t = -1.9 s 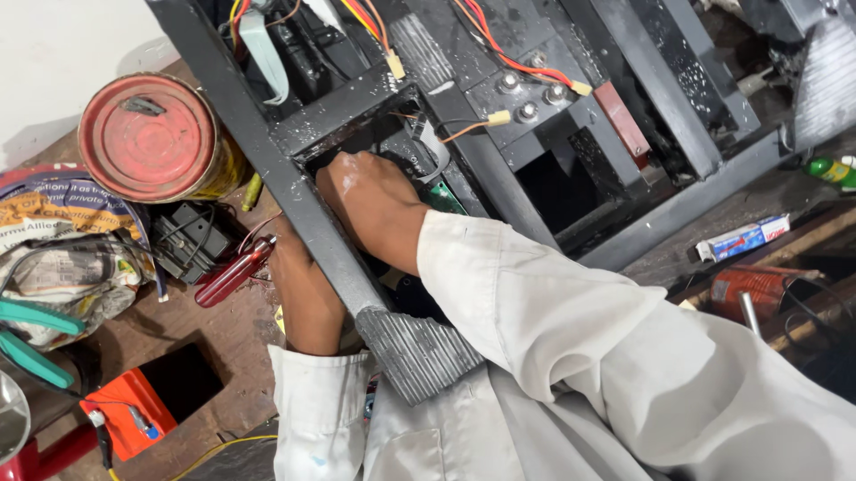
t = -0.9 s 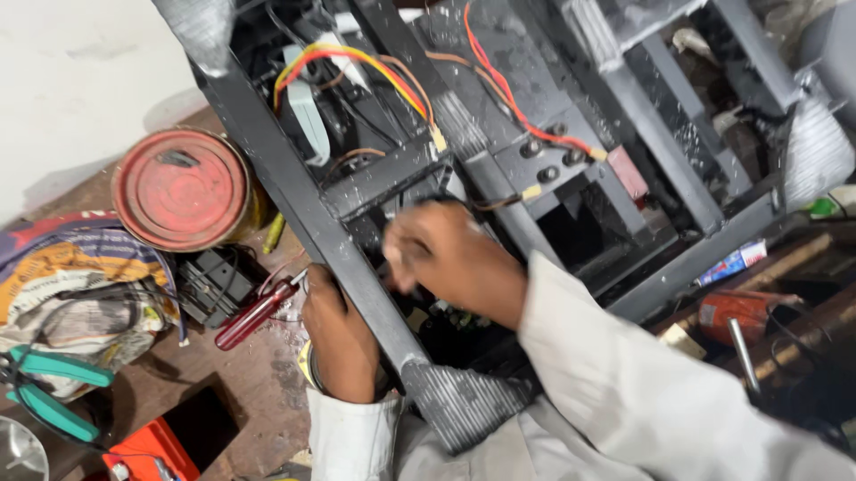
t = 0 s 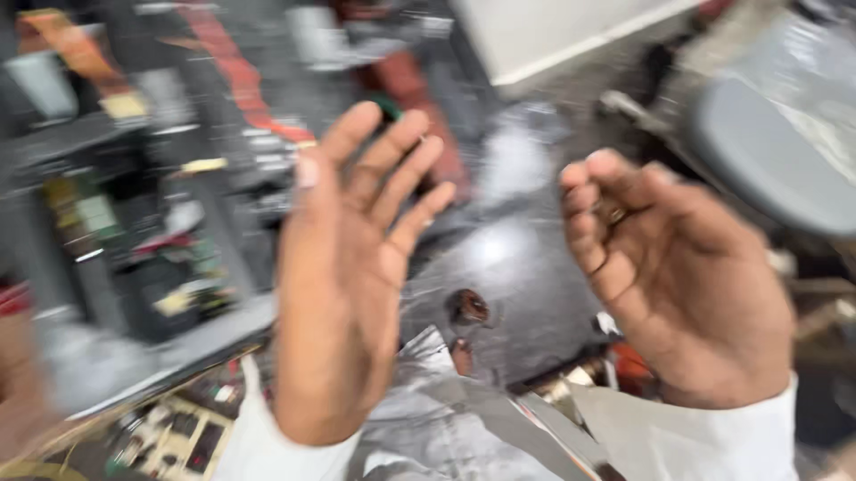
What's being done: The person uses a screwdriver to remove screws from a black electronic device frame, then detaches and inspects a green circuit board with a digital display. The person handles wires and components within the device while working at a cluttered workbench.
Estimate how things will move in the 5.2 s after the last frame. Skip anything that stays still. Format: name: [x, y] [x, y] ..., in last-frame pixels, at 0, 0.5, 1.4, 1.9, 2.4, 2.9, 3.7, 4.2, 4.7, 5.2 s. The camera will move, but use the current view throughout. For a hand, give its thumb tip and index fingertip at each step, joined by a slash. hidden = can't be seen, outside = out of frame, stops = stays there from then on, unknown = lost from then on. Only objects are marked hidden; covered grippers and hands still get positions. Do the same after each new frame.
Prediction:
small metal nut: [611, 212] [786, 260] [718, 245] hidden hidden hidden hidden hidden hidden hidden
left hand: [293, 148]/[378, 112] [710, 80]/[755, 108] [686, 179]/[686, 178] [498, 106]/[500, 98] outside outside outside outside outside outside
right hand: [660, 176]/[610, 173] [821, 244]/[785, 238] [707, 249]/[724, 235] [570, 123]/[574, 108] [147, 144]/[112, 126] [13, 260]/outside outside outside [9, 257]/[19, 252] [18, 242]/[30, 235]

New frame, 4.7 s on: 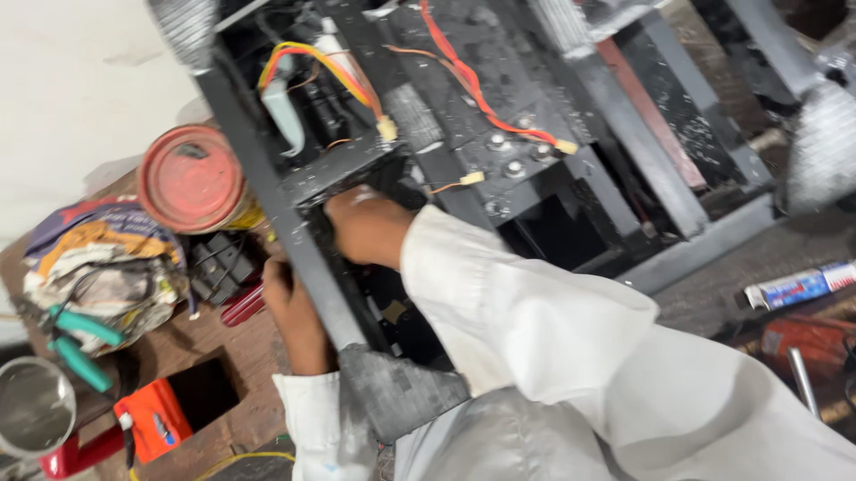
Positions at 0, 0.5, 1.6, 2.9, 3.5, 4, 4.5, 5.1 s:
red-handled screwdriver: [245, 306] [245, 306] [260, 316] [93, 296] [87, 292] [93, 290] [121, 288] [77, 290]
left hand: [303, 259]/[302, 253] [266, 312]/[237, 291] [226, 337]/[240, 355] [101, 301]/[120, 315] [87, 295]/[102, 314] [90, 290]/[115, 303] [158, 300]/[138, 311] [117, 288]/[117, 298]
right hand: [353, 235]/[354, 231] [365, 228]/[367, 222] [297, 144]/[294, 150] [331, 176]/[327, 178] [343, 175]/[340, 174] [343, 174]/[339, 173] [341, 176]/[337, 172] [365, 171]/[360, 164]

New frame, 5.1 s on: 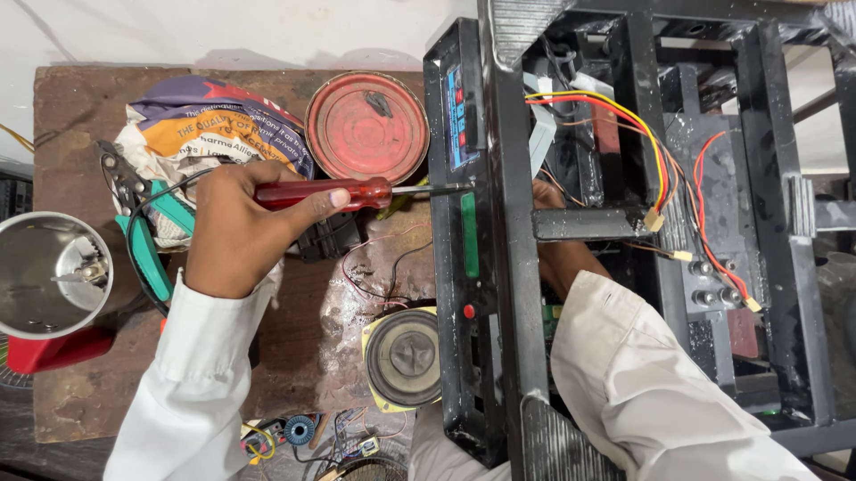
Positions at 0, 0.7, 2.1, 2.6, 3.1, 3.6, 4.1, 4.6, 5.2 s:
red-handled screwdriver: [361, 194] [367, 182] [366, 176] [384, 195] [380, 202] stops
left hand: [340, 200]/[309, 205] [339, 184]/[313, 196] [336, 190]/[317, 189] [379, 218]/[373, 183] [382, 218]/[372, 195] stops
right hand: [511, 191]/[509, 183] [508, 176]/[498, 177] [499, 179]/[492, 179] [497, 183]/[492, 180] [498, 176]/[494, 181] [507, 171]/[502, 171] [501, 171]/[495, 171] [503, 176]/[499, 176] [501, 181]/[498, 179]

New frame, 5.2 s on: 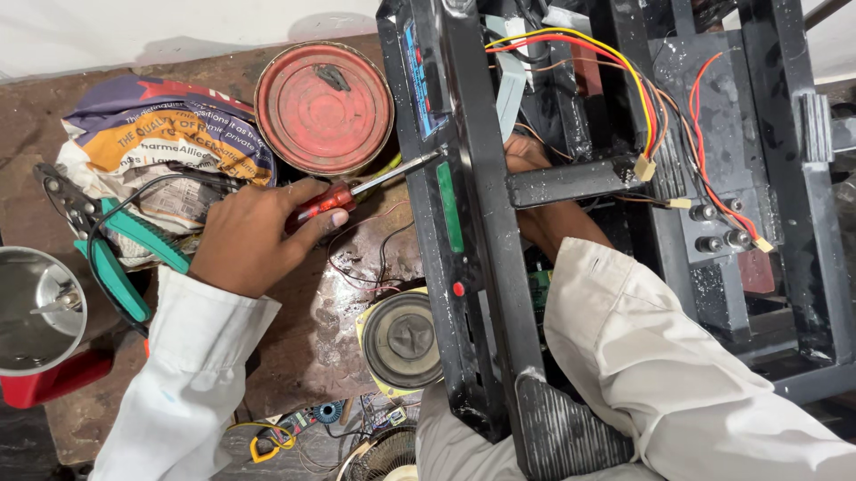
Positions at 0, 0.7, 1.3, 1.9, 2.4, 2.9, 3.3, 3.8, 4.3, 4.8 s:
red-handled screwdriver: [337, 198] [337, 193] [342, 195] [341, 201] [345, 201] [345, 203] [348, 201] [343, 206] [335, 174] [338, 174]
left hand: [343, 218]/[326, 193] [339, 214]/[323, 189] [343, 219]/[329, 194] [344, 223]/[327, 200] [346, 221]/[332, 205] [346, 220]/[334, 211] [348, 221]/[335, 208] [344, 225]/[334, 210] [330, 211]/[305, 159] [325, 203]/[310, 167]

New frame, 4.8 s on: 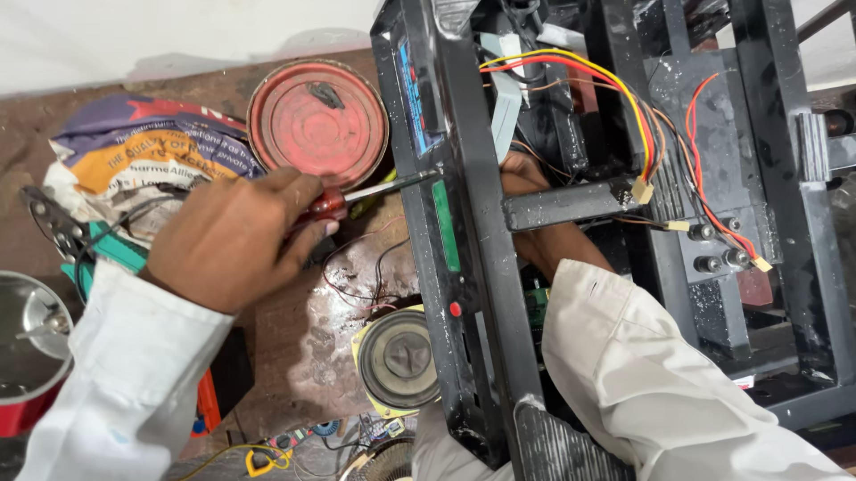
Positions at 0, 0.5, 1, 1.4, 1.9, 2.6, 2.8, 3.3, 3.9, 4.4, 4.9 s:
red-handled screwdriver: [330, 202] [334, 208] [334, 194] [337, 186] [338, 182] [339, 184] [336, 169] [341, 167] [344, 159] [342, 169] [337, 190]
left hand: [318, 232]/[302, 196] [338, 228]/[329, 201] [328, 219]/[316, 179] [323, 217]/[317, 174] [322, 215]/[309, 176] [324, 212]/[314, 172] [329, 197]/[307, 167] [301, 172]/[302, 146] [303, 178]/[305, 148] [299, 190]/[288, 169] [343, 202]/[329, 184]

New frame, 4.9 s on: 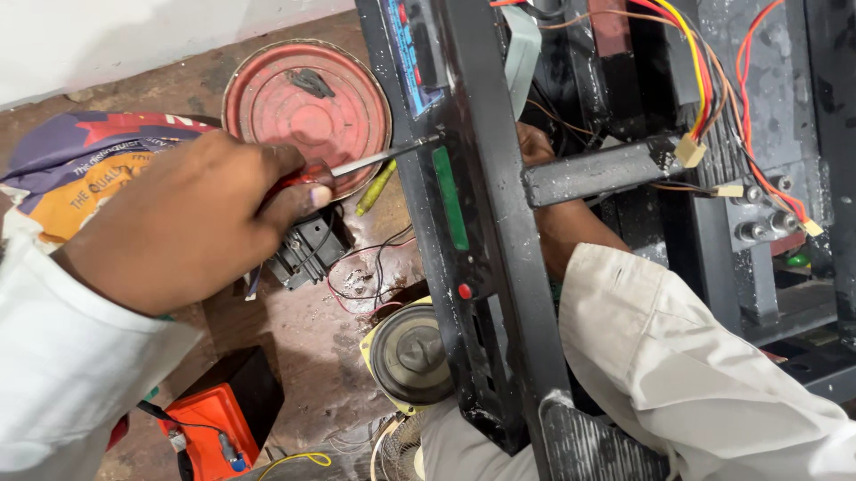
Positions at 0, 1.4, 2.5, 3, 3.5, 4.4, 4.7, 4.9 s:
red-handled screwdriver: [316, 178] [350, 235] [309, 169] [307, 177] [303, 164] [282, 161] [270, 164] [263, 164]
left hand: [323, 193]/[307, 169] [359, 237]/[311, 205] [322, 201]/[273, 194] [314, 197]/[278, 184] [295, 186]/[280, 167] [277, 192]/[272, 158] [275, 185]/[270, 150] [280, 174]/[271, 147]
right hand: [486, 130]/[483, 127] [484, 147]/[471, 135] [470, 130]/[456, 109] [473, 114]/[461, 110] [471, 113]/[459, 113] [486, 90]/[468, 122] [480, 106]/[469, 119] [484, 99]/[473, 112]

